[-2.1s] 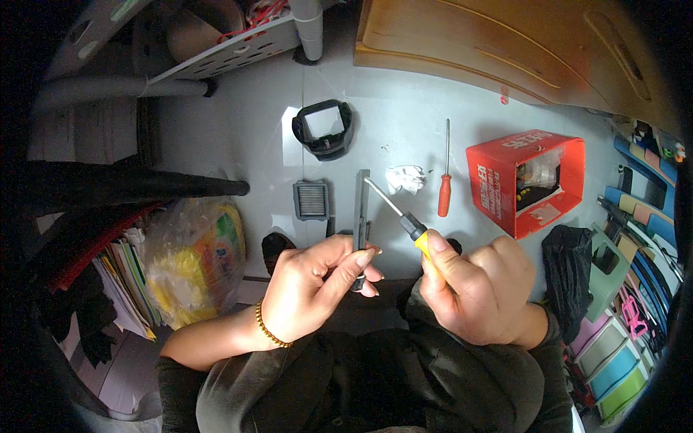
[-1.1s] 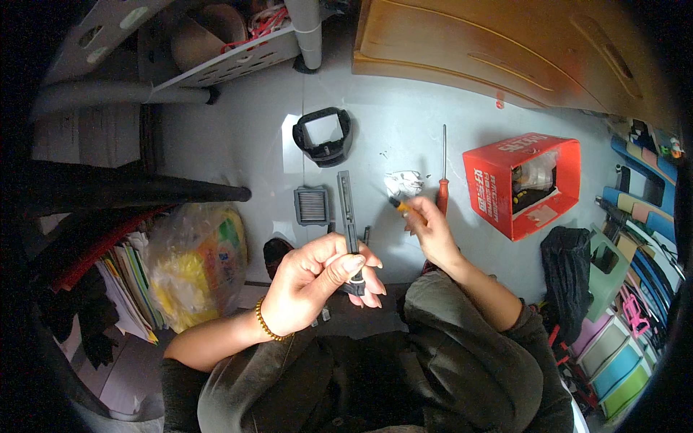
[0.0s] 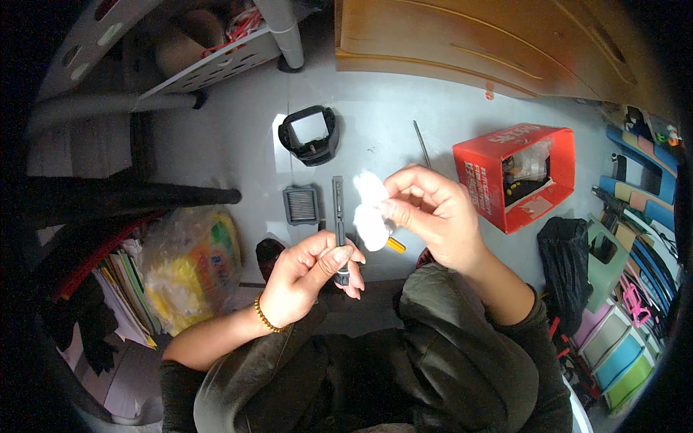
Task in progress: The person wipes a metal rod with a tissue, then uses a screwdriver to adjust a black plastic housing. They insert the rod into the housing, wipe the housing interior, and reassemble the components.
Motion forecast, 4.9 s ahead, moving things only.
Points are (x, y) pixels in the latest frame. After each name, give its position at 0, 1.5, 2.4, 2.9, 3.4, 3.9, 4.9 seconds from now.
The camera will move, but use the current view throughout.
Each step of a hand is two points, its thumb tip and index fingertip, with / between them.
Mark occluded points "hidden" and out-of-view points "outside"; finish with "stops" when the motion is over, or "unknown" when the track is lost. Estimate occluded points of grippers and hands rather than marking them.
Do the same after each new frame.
white tissue: (371, 210) (391, 268) (423, 235) (440, 278) (409, 268) (398, 243) (396, 233)
gray metal rod with bent end: (340, 232) (367, 236) (375, 251) (373, 255) (372, 249) (365, 235) (363, 224)
left hand: (344, 251)/(358, 261) (375, 258)/(373, 263) (379, 277)/(382, 281) (376, 287)/(389, 292) (380, 276)/(377, 276) (367, 259)/(358, 263) (367, 251)/(356, 256)
right hand: (382, 206)/(382, 196) (386, 210)/(388, 199) (413, 190)/(420, 181) (419, 214)/(418, 191) (402, 209)/(404, 193) (387, 199)/(392, 192) (381, 196)/(389, 194)

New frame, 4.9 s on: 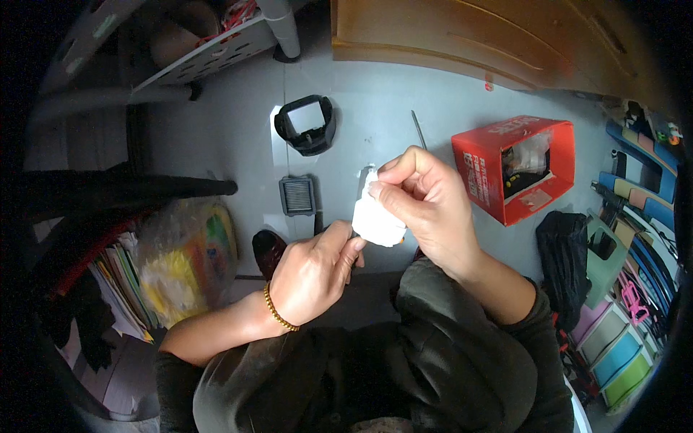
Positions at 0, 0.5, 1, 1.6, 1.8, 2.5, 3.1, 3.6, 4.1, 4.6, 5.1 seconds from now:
white tissue: (378, 213) (384, 207) (382, 221) (385, 216) (386, 231) (412, 242) (409, 223) (380, 221) (411, 181) (420, 219) (392, 223)
gray metal rod with bent end: (357, 214) (362, 217) (360, 203) (360, 205) (360, 215) (357, 248) (342, 231) (349, 234) (349, 232) (350, 243) (362, 234)
left hand: (362, 242)/(351, 247) (363, 242)/(352, 252) (364, 247)/(353, 256) (365, 251)/(354, 258) (362, 253)/(355, 258) (357, 271)/(377, 277) (314, 228)/(320, 294) (322, 230)/(327, 292) (320, 231)/(320, 292) (318, 236)/(310, 304) (338, 238)/(341, 295)
right hand: (375, 185)/(384, 183) (377, 180)/(386, 178) (380, 189)/(381, 188) (381, 189)/(385, 189) (381, 205)/(386, 204) (409, 211)/(413, 208) (415, 207)/(429, 196) (389, 204)/(393, 197) (418, 165)/(428, 157) (426, 192)/(429, 181) (395, 205)/(410, 188)

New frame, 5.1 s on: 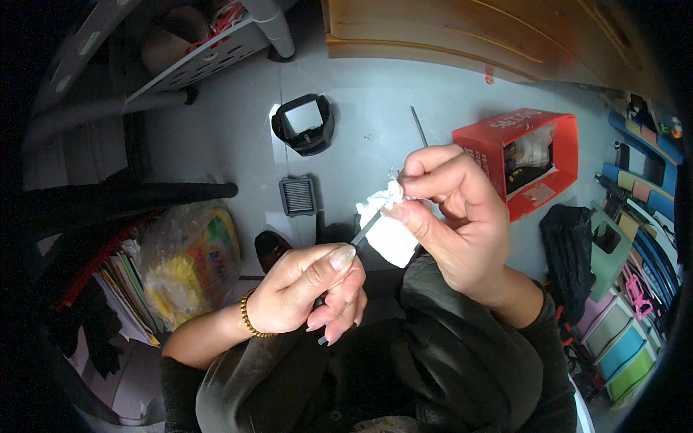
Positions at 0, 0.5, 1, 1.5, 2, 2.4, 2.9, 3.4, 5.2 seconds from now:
white tissue: (389, 227) (379, 216) (424, 208) (421, 245) (404, 259) (391, 237) (389, 248) (378, 237) (414, 233)
gray metal rod with bent end: (358, 238) (352, 226) (354, 243) (347, 234) (342, 236) (354, 230) (353, 229) (347, 229) (336, 217)
left hand: (335, 244)/(339, 300) (332, 232)/(338, 285) (328, 243)/(346, 275) (340, 247)/(334, 232) (332, 240)/(327, 232) (341, 242)/(338, 229) (339, 242)/(339, 227) (332, 235)/(327, 231) (325, 222)/(322, 218)
right hand: (392, 209)/(406, 191) (390, 195)/(390, 188) (428, 176)/(434, 170) (428, 212)/(428, 200) (415, 230)/(414, 218) (401, 235)/(398, 212) (397, 219)/(398, 209) (394, 238)/(385, 213) (420, 191)/(413, 183)

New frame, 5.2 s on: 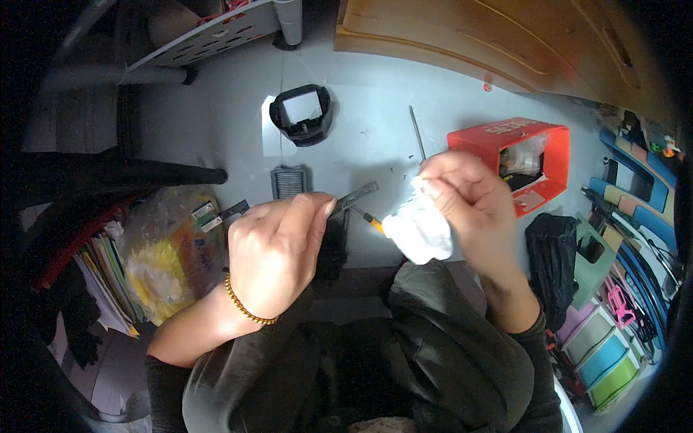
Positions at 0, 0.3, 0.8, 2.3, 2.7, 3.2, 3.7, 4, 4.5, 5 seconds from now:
white tissue: (418, 226) (405, 231) (421, 208) (392, 222) (377, 236) (375, 222) (356, 216) (357, 217) (354, 220) (387, 181)
gray metal rod with bent end: (340, 205) (349, 212) (365, 216) (343, 187) stops
black plastic housing with prongs: (331, 249) (331, 249) (331, 249) (338, 243) (333, 258) (341, 256) (346, 258) (351, 253) (349, 254) (350, 236)
left hand: (326, 209)/(324, 205) (331, 213)/(331, 211) (358, 222)/(356, 214) (322, 252)/(317, 248) (313, 257)/(314, 253) (307, 235)/(319, 227) (295, 234)/(316, 216) (305, 224)/(324, 208) (334, 252)/(334, 219) (325, 253)/(324, 226)
right hand: (427, 185)/(420, 176) (417, 201)/(415, 190) (429, 188)/(424, 184) (404, 225)/(395, 216) (384, 231)/(379, 227) (389, 225)/(383, 217) (375, 234)/(372, 225) (363, 237)/(352, 224) (357, 244)/(347, 231) (393, 206)/(382, 188)

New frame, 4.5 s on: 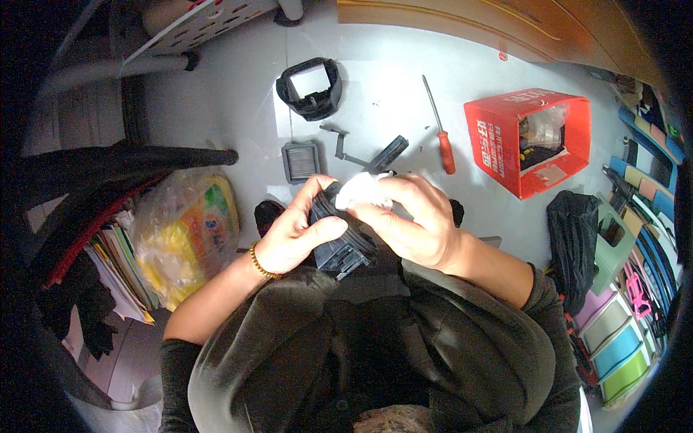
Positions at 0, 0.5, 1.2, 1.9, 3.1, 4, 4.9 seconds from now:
white tissue: (364, 192) (398, 150) (372, 152) (358, 149) (413, 126) (410, 114) (402, 102)
black plastic housing with prongs: (344, 222) (346, 214) (343, 205) (337, 198) (352, 205) (358, 198) (354, 181)
left hand: (344, 226)/(344, 193) (335, 228)/(334, 201) (348, 216)/(336, 187) (352, 206)/(331, 179) (308, 208)/(333, 180) (358, 222)/(340, 185) (375, 231)/(336, 178)
right hand: (368, 218)/(356, 203) (406, 176)/(392, 157) (390, 174)/(376, 158) (368, 184)/(360, 160) (431, 130)/(432, 111) (402, 126)/(416, 103) (415, 117)/(424, 105)

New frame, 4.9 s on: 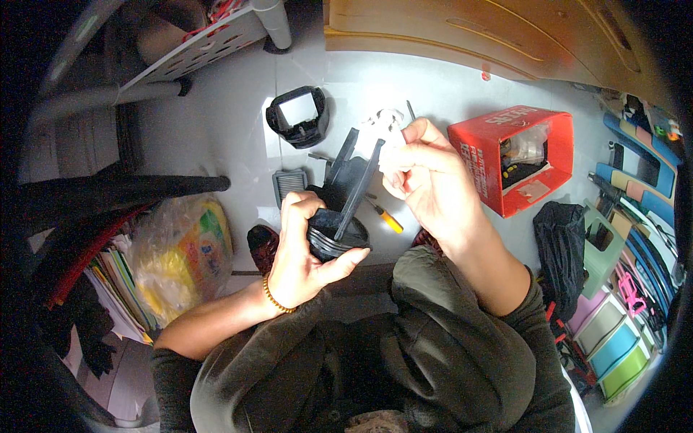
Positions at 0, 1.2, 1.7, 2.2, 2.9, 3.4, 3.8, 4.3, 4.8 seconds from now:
white tissue: (386, 137) (381, 147) (401, 114) (387, 129) (380, 138) (367, 142) (383, 114) (367, 111) (367, 111)
gray metal rod with bent end: (327, 166) (327, 166) (327, 166) (327, 166) (327, 166) (327, 166) (327, 166) (338, 183) (320, 187)
black plastic housing with prongs: (342, 210) (336, 210) (334, 226) (334, 221) (328, 210) (322, 211) (259, 205) (249, 210) (270, 217)
left hand: (364, 256)/(325, 209) (356, 255)/(317, 209) (302, 238)/(315, 208) (343, 256)/(312, 211) (353, 251)/(306, 203) (346, 245)/(304, 206) (225, 212)/(248, 189) (204, 211)/(252, 194) (230, 208)/(268, 188)
right hand: (398, 151)/(407, 139) (386, 167)/(409, 145) (409, 138)/(417, 119) (384, 152)/(407, 145) (375, 151)/(399, 152) (363, 154)/(384, 153) (393, 127)/(400, 112) (331, 163)/(330, 153) (402, 171)/(392, 166)

